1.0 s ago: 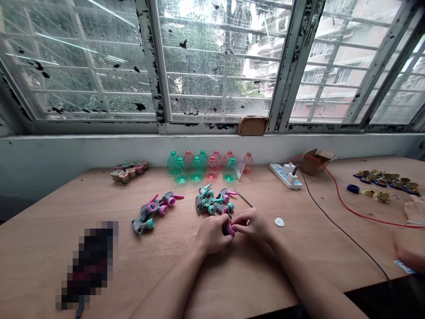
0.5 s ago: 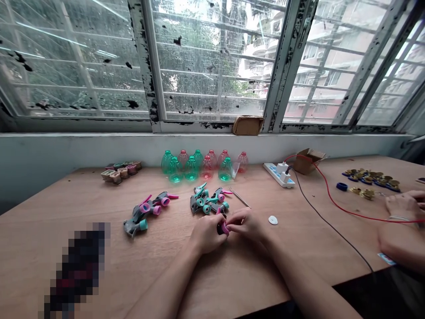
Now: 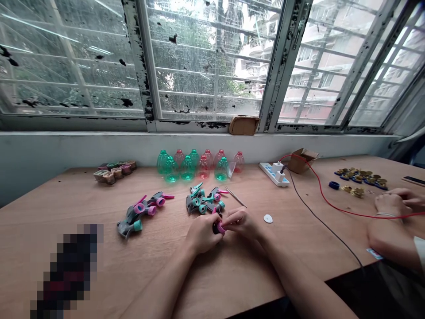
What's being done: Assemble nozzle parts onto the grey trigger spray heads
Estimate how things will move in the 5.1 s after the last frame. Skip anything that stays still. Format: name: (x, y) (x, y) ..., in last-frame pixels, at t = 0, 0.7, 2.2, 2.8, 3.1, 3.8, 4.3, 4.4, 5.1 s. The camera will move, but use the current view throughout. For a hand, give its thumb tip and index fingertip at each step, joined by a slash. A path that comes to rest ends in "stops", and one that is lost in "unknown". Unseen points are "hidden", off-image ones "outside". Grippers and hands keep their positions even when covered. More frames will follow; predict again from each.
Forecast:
grey spray head with pink collar: (218, 227) (218, 226) (187, 200) stops
grey spray head with pink collar: (159, 199) (159, 199) (159, 199) (164, 195) (177, 201) (225, 221) (220, 225) stops
left hand: (221, 232)/(224, 228) (221, 231)/(224, 227) (197, 198)/(196, 187) (162, 200)/(167, 200) unknown
right hand: (223, 229)/(220, 228) (222, 227)/(221, 228) (238, 200)/(240, 208) (239, 199)/(240, 206) (238, 199)/(240, 207) (239, 202)/(240, 208) (269, 220)/(265, 215) (269, 221)/(266, 218) (264, 217)/(260, 216)

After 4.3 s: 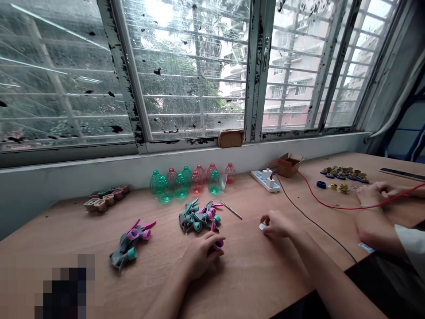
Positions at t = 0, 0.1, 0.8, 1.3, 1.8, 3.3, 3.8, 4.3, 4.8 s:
small white washer: (263, 227) (262, 225) (258, 228) (252, 227) (221, 248) hidden hidden hidden hidden
left hand: (222, 251)/(226, 238) (222, 254)/(227, 240) (222, 257)/(227, 241) (221, 257)/(224, 246) (223, 256)/(225, 246) (219, 253)/(222, 250) (217, 252)/(218, 245) stops
right hand: (266, 229)/(261, 224) (266, 230)/(263, 227) (260, 227)/(257, 226) (253, 228)/(253, 230) (223, 250)/(226, 248) (218, 247)/(218, 248) stops

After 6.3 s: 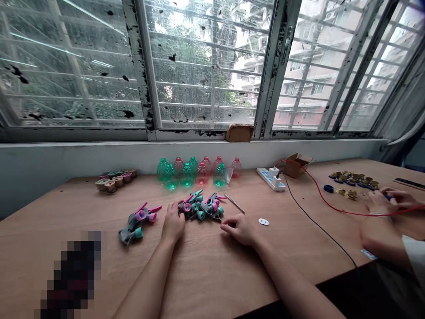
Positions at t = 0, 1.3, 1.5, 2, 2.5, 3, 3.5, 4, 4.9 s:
grey spray head with pink collar: (150, 216) (165, 209) (171, 211) (188, 202) (214, 233) (215, 233) (215, 233) (215, 235) (217, 236)
small white washer: (262, 221) (262, 221) (262, 221) (262, 221) (262, 220) (250, 215) (217, 233) stops
left hand: (179, 214)/(185, 202) (173, 208)/(176, 203) (170, 216)/(176, 205) (189, 209)/(191, 196) (219, 240)/(224, 230) (218, 241)/(224, 232) (217, 241)/(225, 233) (217, 242)/(225, 236) (218, 242)/(227, 238)
right hand: (222, 227)/(223, 231) (223, 227)/(226, 233) (223, 227)/(226, 234) (225, 225)/(225, 230) (266, 223)/(263, 222) (249, 215)/(249, 220) (221, 237)/(215, 237) (221, 236)/(216, 235) (221, 235)/(219, 238)

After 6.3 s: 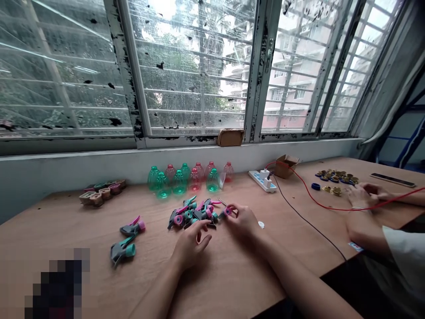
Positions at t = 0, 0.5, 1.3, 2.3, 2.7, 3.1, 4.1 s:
grey spray head with pink collar: (133, 229) (133, 229) (133, 229) (133, 228) (143, 225) (160, 210) (215, 245)
small white washer: (261, 224) (261, 224) (261, 224) (261, 224) (261, 224) (261, 225) (220, 243)
left hand: (209, 235)/(212, 223) (211, 240)/(216, 230) (213, 243)/(218, 235) (157, 223)/(155, 214) (153, 229)/(160, 218) (169, 215)/(173, 207) (219, 252)/(225, 242)
right hand: (228, 215)/(226, 210) (227, 217)/(222, 210) (224, 221)/(215, 208) (228, 223)/(228, 203) (256, 215)/(254, 213) (261, 228)/(260, 227) (217, 247)/(215, 243)

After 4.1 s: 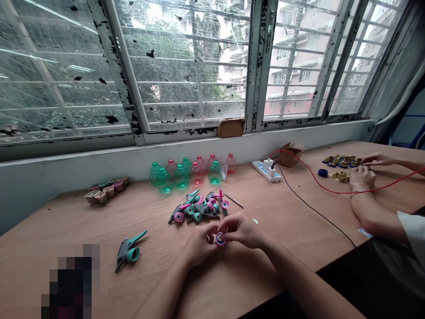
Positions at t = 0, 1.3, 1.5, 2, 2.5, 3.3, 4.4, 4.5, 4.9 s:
grey spray head with pink collar: (177, 215) (177, 215) (177, 215) (177, 215) (177, 215) (177, 215) (165, 213) (165, 214) (167, 217)
grey spray head with pink collar: (217, 238) (216, 239) (216, 239) (216, 233) (213, 214) (210, 201) stops
grey spray head with teal collar: (127, 253) (127, 253) (127, 253) (127, 253) (127, 253) (127, 253) (166, 251) stops
small white washer: (255, 222) (255, 222) (255, 222) (255, 222) (255, 222) (255, 222) (243, 224) (242, 224) (246, 223)
left hand: (222, 244)/(227, 234) (221, 246)/(223, 241) (220, 245)/(221, 241) (218, 241)/(220, 232) (208, 224)/(205, 212) (202, 219)/(202, 220) (164, 219)/(165, 217) unknown
right hand: (220, 239)/(218, 236) (222, 240)/(221, 243) (222, 239)/(221, 242) (221, 242)/(217, 230) (214, 218)/(214, 208) (240, 203)/(243, 202) (242, 224)/(241, 220) (240, 224)/(240, 220) (245, 222)/(242, 221)

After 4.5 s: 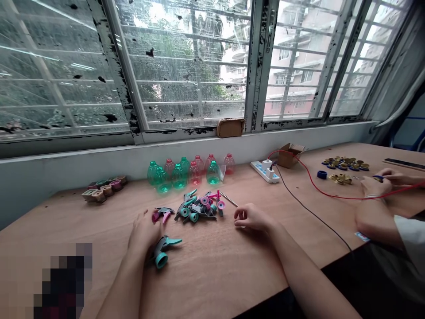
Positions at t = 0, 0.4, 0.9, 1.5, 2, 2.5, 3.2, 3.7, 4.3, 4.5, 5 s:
grey spray head with teal collar: (160, 251) (160, 252) (185, 244) (198, 243) (192, 239) (193, 240) (193, 237) (194, 236) (188, 209) (188, 202) (189, 203)
small white washer: (238, 225) (242, 224) (242, 225) (225, 229) (193, 236) hidden hidden (195, 236) hidden hidden hidden
right hand: (236, 225)/(236, 222) (242, 223)/(239, 222) (246, 228)/(242, 226) (225, 234)/(228, 230) (195, 235)/(195, 231) (195, 239)/(195, 236) (196, 238)/(195, 237) (196, 249)/(193, 229) (189, 215)/(189, 204) (187, 207)/(188, 199) (234, 193)/(234, 195)

